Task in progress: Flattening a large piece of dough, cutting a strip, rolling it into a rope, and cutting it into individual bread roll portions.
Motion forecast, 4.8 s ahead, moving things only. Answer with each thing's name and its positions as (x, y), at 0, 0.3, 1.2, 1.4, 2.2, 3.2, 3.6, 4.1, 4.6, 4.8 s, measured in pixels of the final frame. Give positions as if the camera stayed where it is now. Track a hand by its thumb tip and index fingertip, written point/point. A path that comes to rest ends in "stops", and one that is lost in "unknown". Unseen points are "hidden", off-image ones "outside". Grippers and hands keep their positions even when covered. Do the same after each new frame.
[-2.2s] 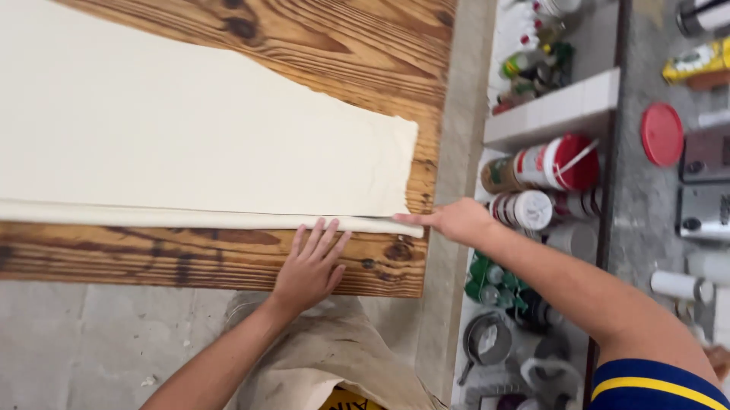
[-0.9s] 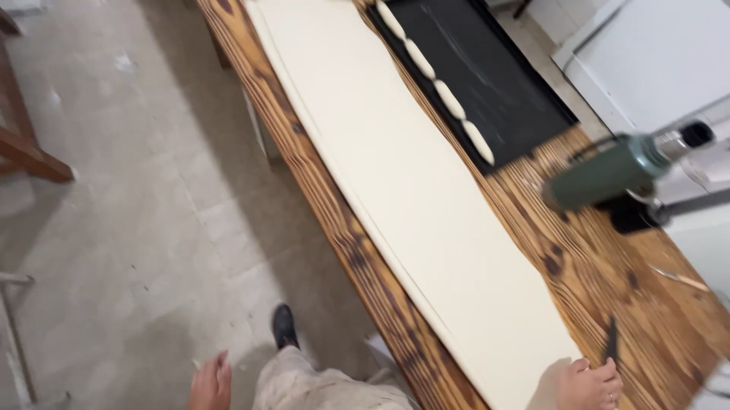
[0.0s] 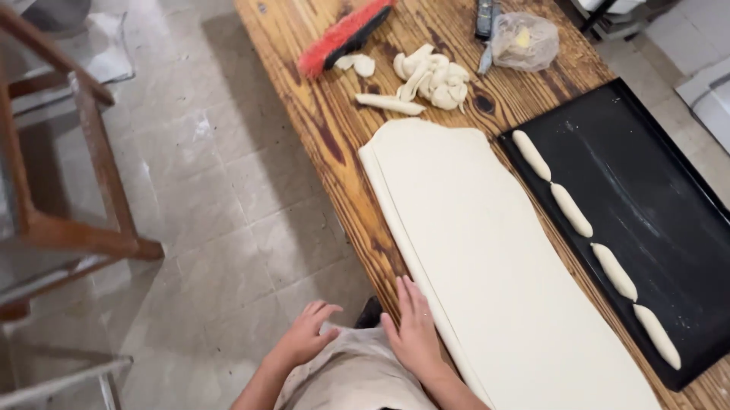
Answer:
long dough rope: (439, 319) (439, 319) (460, 397) (462, 409) outside (425, 394) (399, 362) (400, 344) (392, 366) (407, 384)
left hand: (339, 329)/(342, 310) (345, 208)/(355, 183) (341, 174)/(354, 170) (348, 181)/(357, 176) (360, 239)/(383, 217) (388, 292)/(411, 277) (428, 362)/(452, 345) outside outside outside
right hand: (383, 313)/(397, 279) (345, 242)/(377, 216) (372, 248)/(392, 245) (377, 245)/(390, 250) (362, 240)/(382, 223) (422, 346)/(443, 338) (467, 405)/(483, 400) outside outside outside

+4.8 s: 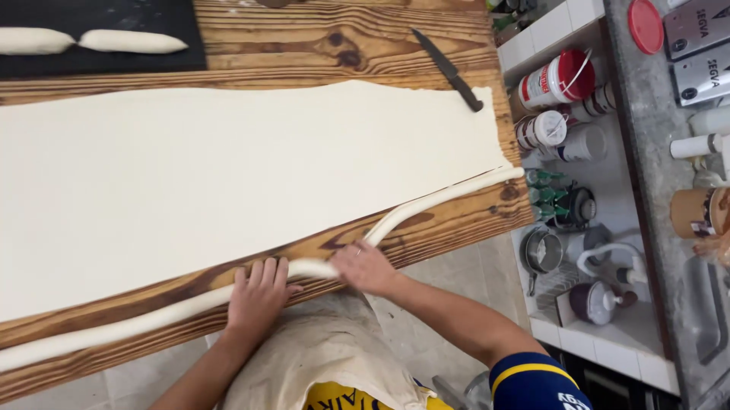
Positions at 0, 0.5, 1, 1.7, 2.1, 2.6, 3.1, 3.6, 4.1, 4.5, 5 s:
long dough rope: (211, 300) (318, 273) (343, 261) (352, 258) (378, 249) (386, 238) (346, 260) (299, 273) (267, 291) (229, 288) (182, 301)
left hand: (301, 289)/(282, 264) (395, 259)/(379, 241) (438, 242)/(423, 225) (431, 229)/(419, 217) (487, 216)/(481, 185) (505, 221)/(494, 187) (478, 244)/(474, 213) (453, 263)/(445, 233) (406, 273)/(398, 248) (346, 259)/(322, 227) (278, 275)/(241, 240)
right hand: (335, 263)/(332, 250) (415, 229)/(413, 213) (457, 240)/(452, 229) (512, 212)/(510, 196) (511, 188)/(511, 165) (489, 214)/(487, 188) (492, 219)/(483, 200) (501, 218)/(494, 195) (405, 255)/(391, 231) (350, 242)/(338, 216) (333, 252)/(327, 223)

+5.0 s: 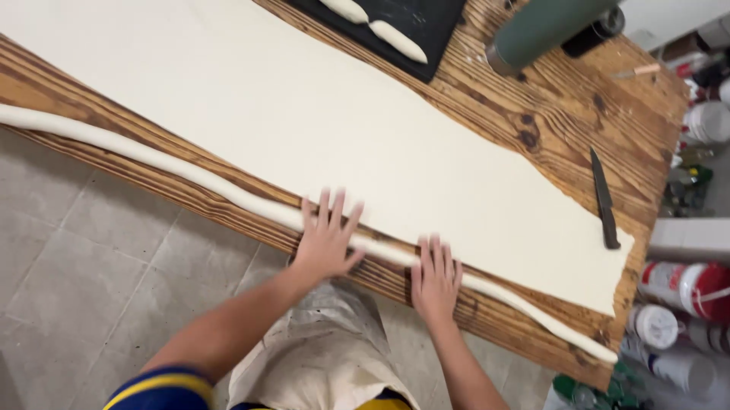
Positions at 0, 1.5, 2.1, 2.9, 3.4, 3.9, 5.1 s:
long dough rope: (291, 218) (278, 196) (247, 183) (148, 143) (99, 127) (93, 135) outside
left hand: (369, 248)/(363, 203) (163, 140)/(163, 97) (82, 137)/(76, 90) outside outside outside outside
right hand: (415, 265)/(425, 240) (225, 175)/(246, 153) (188, 173)/(214, 145) (49, 93)/(95, 72) (25, 106)/(48, 76) (61, 143)/(86, 120) outside

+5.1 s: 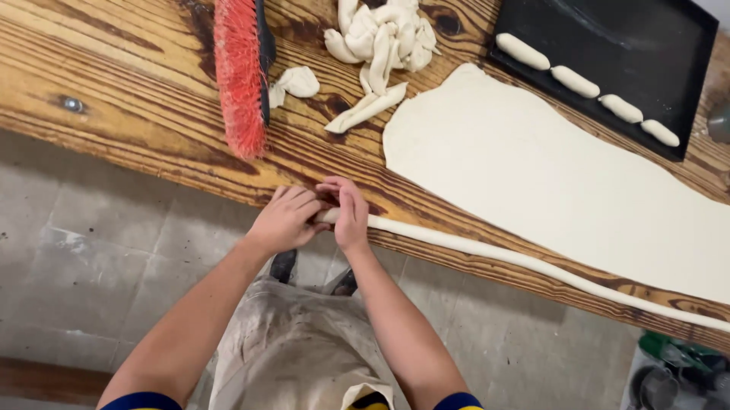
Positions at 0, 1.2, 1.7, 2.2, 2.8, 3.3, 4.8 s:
long dough rope: (513, 256) (495, 236) (498, 237) (511, 245) (556, 255) (588, 278) (559, 273)
left hand: (327, 222)/(322, 208) (321, 192)/(317, 165) (319, 196)/(316, 168) (328, 204)/(327, 169) (313, 176)/(305, 152) (383, 229)/(394, 213) (384, 212)/(391, 204)
right hand: (351, 186)/(326, 179) (338, 134)/(332, 122) (338, 156)/(333, 137) (353, 161)/(360, 137) (353, 135)/(352, 117) (457, 310)/(464, 297) (390, 255)/(439, 245)

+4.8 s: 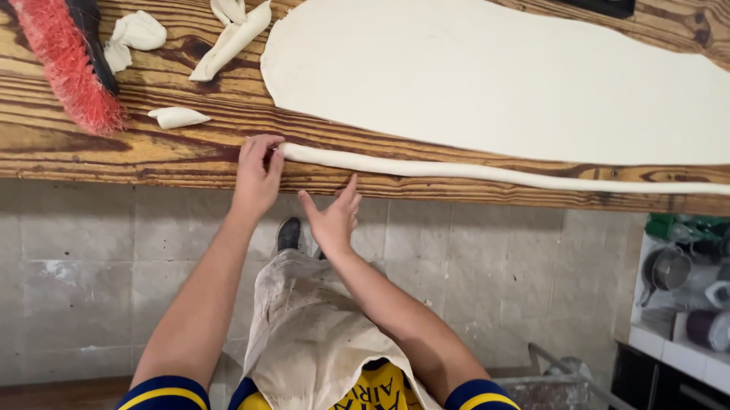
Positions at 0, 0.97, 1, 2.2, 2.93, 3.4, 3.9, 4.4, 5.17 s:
left hand: (278, 151)/(283, 140) (242, 129)/(260, 126) (243, 128)/(261, 125) (380, 151)/(392, 134) (377, 136)/(397, 130) (379, 133)/(399, 130) (411, 148)/(410, 136) (407, 133)/(407, 112) (405, 136)/(409, 114)
right hand: (300, 196)/(357, 174) (287, 168)/(356, 171) (294, 170)/(356, 170) (419, 193)/(428, 180) (371, 187)/(432, 179) (452, 167)/(454, 157) (460, 153)/(442, 138) (458, 131)/(448, 107) (461, 133)/(441, 116)

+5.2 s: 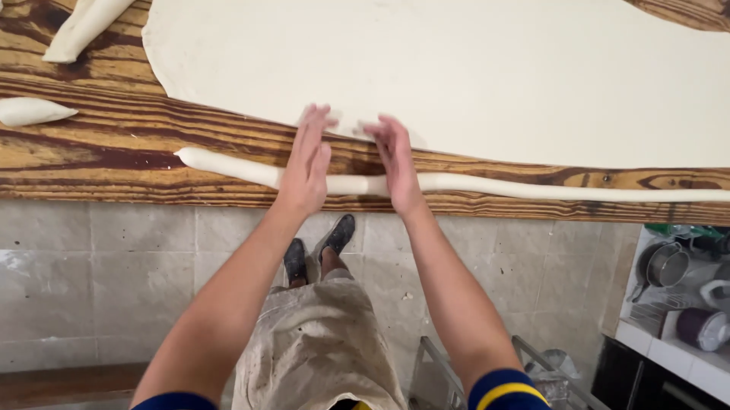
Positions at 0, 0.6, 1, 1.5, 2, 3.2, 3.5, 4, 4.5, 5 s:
long dough rope: (479, 184) (486, 187) (481, 181) (496, 193) (569, 203) (624, 214) (654, 225) (626, 223) (638, 227) (679, 212)
oblong dough roll portion: hidden hidden hidden (227, 184) (230, 169) (228, 162) stops
oblong dough roll portion: hidden hidden hidden (352, 197) (355, 191) (348, 184) (347, 181) (335, 179) stops
left hand: (324, 148)/(335, 116) (339, 158)/(346, 120) (341, 165)/(339, 112) (331, 197)/(341, 149) (325, 184)/(331, 140) (332, 177)/(337, 150) (336, 196)/(342, 164) (326, 228)/(321, 203) (345, 255)/(348, 236) (522, 188)/(530, 169)
right hand: (402, 142)/(381, 117) (387, 157)/(388, 113) (379, 167)/(390, 116) (390, 186)/(400, 140) (390, 181)/(404, 140) (380, 173)/(388, 139) (384, 184)/(384, 151) (403, 197)/(473, 207) (510, 187)/(510, 176) (551, 207)/(547, 196)

